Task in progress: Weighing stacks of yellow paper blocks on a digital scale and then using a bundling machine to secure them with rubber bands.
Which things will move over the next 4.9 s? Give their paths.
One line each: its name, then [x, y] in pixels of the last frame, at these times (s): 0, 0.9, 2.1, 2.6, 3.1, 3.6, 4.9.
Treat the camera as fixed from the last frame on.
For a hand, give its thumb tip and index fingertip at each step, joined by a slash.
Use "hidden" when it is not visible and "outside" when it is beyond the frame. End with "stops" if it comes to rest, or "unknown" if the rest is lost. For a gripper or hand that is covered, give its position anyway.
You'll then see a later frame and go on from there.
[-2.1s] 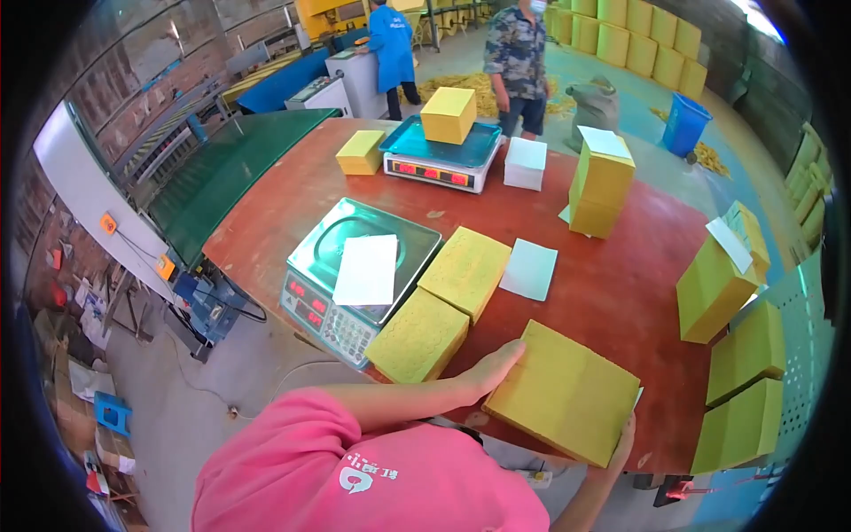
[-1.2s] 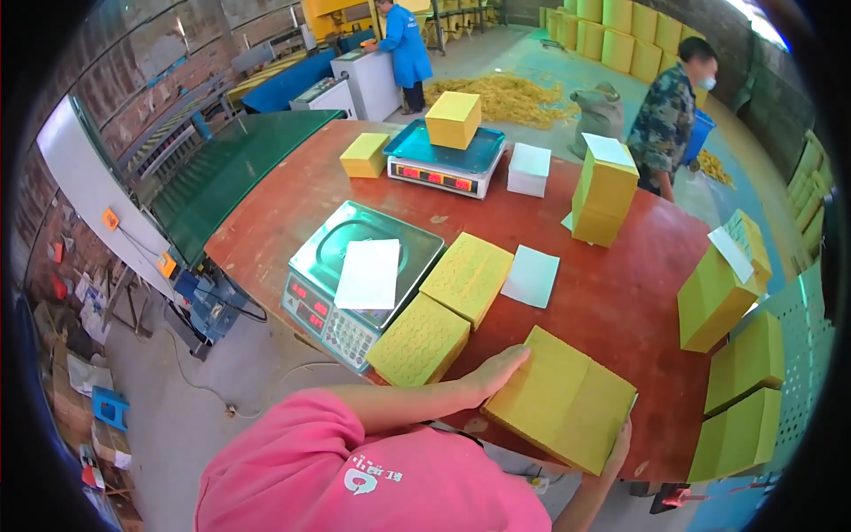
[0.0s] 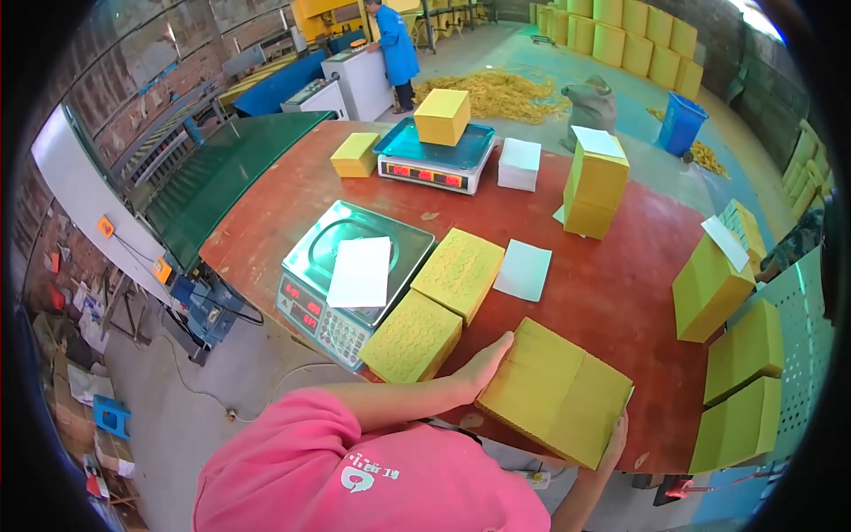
yellow paper stack: [555, 391] [546, 384] outside outside outside outside outside
left hand: [511, 336]/[530, 348] [491, 331]/[511, 344] outside outside outside outside outside
right hand: [622, 419]/[619, 398] [611, 410]/[607, 394] outside outside outside outside outside

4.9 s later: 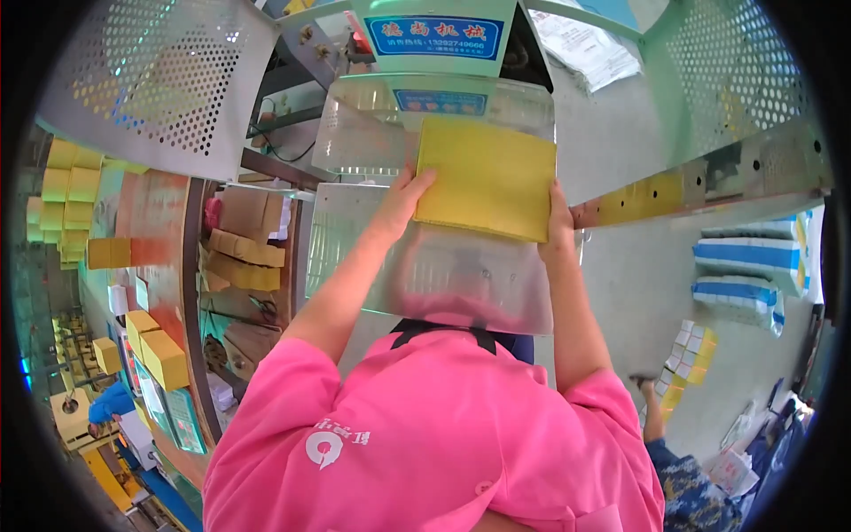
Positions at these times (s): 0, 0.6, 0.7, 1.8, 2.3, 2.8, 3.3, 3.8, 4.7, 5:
yellow paper stack: [485, 178] [488, 182] [490, 180] [454, 257] [451, 259] [450, 260] [452, 261] [457, 243] [447, 236] [451, 237]
left hand: [425, 169]/[434, 162] [443, 178]/[448, 168] [448, 177]/[452, 166] [377, 237]/[397, 239] [381, 241]/[388, 242] [390, 252]/[393, 248] [388, 252]/[387, 248] [366, 227]/[393, 212] [351, 228]/[355, 196] [384, 235]/[391, 218]
right hand: [549, 184]/[535, 181] [554, 186]/[540, 180] [551, 185]/[538, 182] [533, 270]/[530, 260] [527, 264]/[530, 263] [524, 267]/[525, 264] [528, 272]/[529, 262] [539, 261]/[531, 238] [551, 253]/[553, 231] [539, 259]/[534, 235]

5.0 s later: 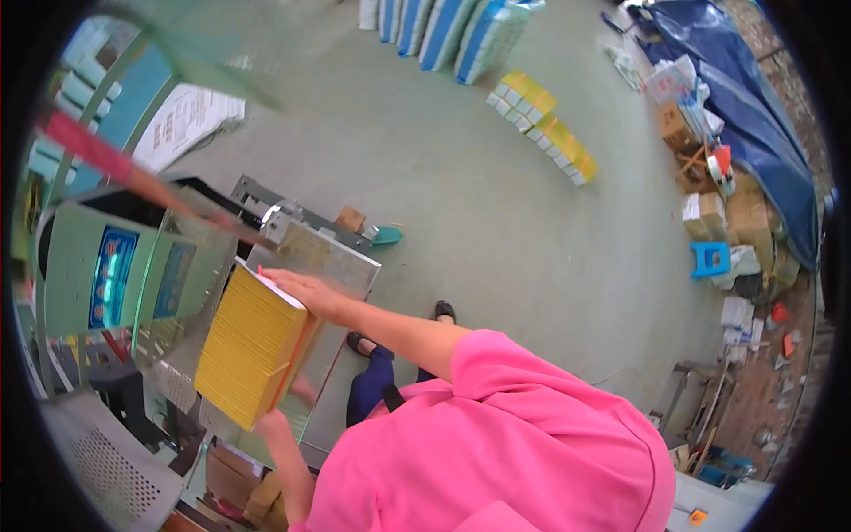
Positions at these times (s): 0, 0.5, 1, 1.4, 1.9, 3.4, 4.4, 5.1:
yellow paper stack: [255, 346] [517, 264] [575, 191] [591, 130] [570, 134] hidden hidden hidden
left hand: [248, 396]/[240, 382] [482, 242]/[478, 243] [552, 161]/[550, 171] [570, 108]/[566, 116] [551, 130]/[552, 136] [568, 263]/[564, 268] [540, 396]/[539, 388] outside
right hand: [279, 283]/[266, 274] [552, 259]/[535, 261] [607, 198]/[593, 199] [618, 138]/[609, 139] [583, 124]/[578, 130] [574, 185]/[572, 185] [377, 333]/[374, 335] outside

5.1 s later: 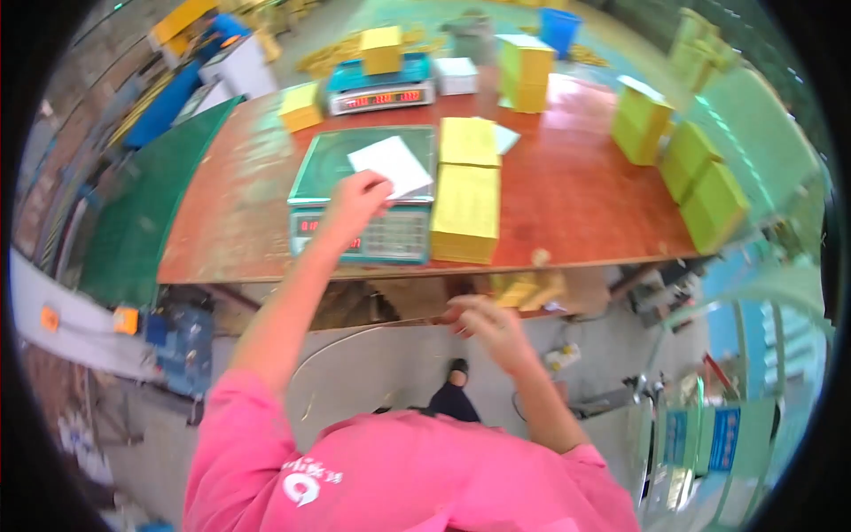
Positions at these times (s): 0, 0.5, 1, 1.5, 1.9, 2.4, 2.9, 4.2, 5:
white paper sheet: [392, 166] [381, 170] [365, 154] [362, 151] [362, 155] [362, 157] [363, 156] [341, 158] [326, 155]
left hand: [385, 187]/[387, 193] [378, 167]/[379, 174] [370, 150]/[375, 170] [369, 150]/[375, 168] [373, 162]/[375, 163] [372, 158]/[357, 149] [372, 151]/[361, 152] [330, 162]/[334, 163] [289, 155]/[298, 151]
right hand: [462, 317]/[449, 307] [419, 185]/[422, 181] [397, 170]/[390, 165] [395, 168]/[388, 166] [396, 167]/[389, 164] [393, 170]/[388, 165] [392, 170]/[388, 165] [401, 150]/[416, 156] [399, 143]/[406, 145]

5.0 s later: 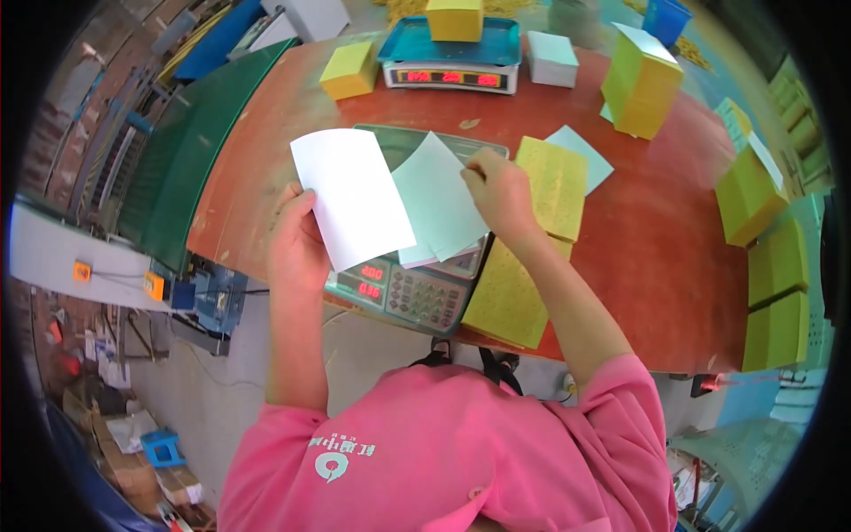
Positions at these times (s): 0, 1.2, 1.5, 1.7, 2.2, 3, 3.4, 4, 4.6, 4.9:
white paper sheet: [352, 197] [791, 281] [822, 304] [800, 320] [800, 320] [798, 319] [797, 315] [798, 324] [792, 329] [786, 331]
white paper sheet: [439, 197] [698, 307] [688, 314] [688, 322] [689, 320] [692, 317] [695, 309] [696, 308] [717, 367] [719, 361]
left hand: [301, 195]/[315, 185] [780, 271]/[781, 269] [813, 289]/[811, 290] [800, 304]/[798, 305] [798, 306]/[795, 307] [793, 310]/[788, 309] [793, 299]/[787, 299] [800, 326]/[807, 305] [804, 335]/[804, 323] [794, 342]/[791, 333]
right hand: [466, 169]/[475, 172] [712, 321]/[710, 321] [701, 320]/[701, 319] [701, 321]/[702, 321] [701, 319]/[703, 321] [702, 318]/[705, 319] [702, 319]/[704, 320] [702, 319]/[704, 320] [721, 375]/[720, 370] [723, 376]/[726, 372]

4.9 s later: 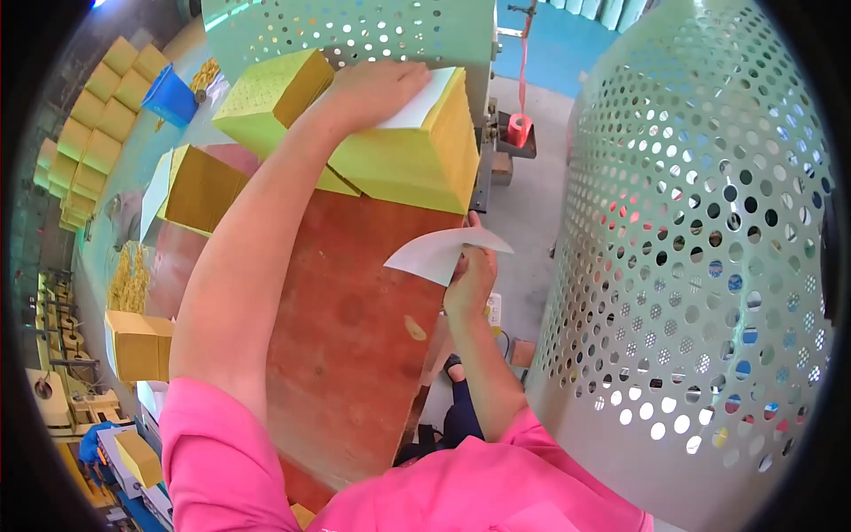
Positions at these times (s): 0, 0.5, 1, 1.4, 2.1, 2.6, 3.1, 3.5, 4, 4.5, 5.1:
yellow paper stack: [406, 141] [405, 159] [394, 285] [378, 375] [397, 426] [572, 483] [655, 427] [642, 420] [642, 421] [655, 427] [655, 429]
white paper sheet: [406, 101] [395, 140] [385, 307] [380, 417] [297, 419] [537, 494] [625, 424] [618, 401] hidden hidden hidden
white paper sheet: [445, 251] [446, 226] [465, 394] [491, 428] [515, 472] [622, 514] [704, 446] [693, 431] [680, 423] [696, 426] [705, 418]
left hand: [425, 78]/[418, 77] [423, 105]/[427, 90] [431, 321]/[473, 287] [426, 459]/[450, 408] [302, 437]/[304, 398] [532, 493]/[557, 475] [624, 442]/[629, 423] [612, 431]/[613, 415] [625, 431]/[621, 413] [638, 434]/[633, 413] [635, 435]/[630, 410]
right hand: [470, 245]/[472, 221] [467, 230]/[463, 211] [476, 369]/[466, 379] [474, 411]/[467, 414] [502, 453]/[494, 459] [628, 503]/[616, 508] [706, 435]/[701, 440] [689, 424]/[686, 429] [683, 416]/[684, 407] [701, 428]/[694, 422] [703, 427]/[702, 425]

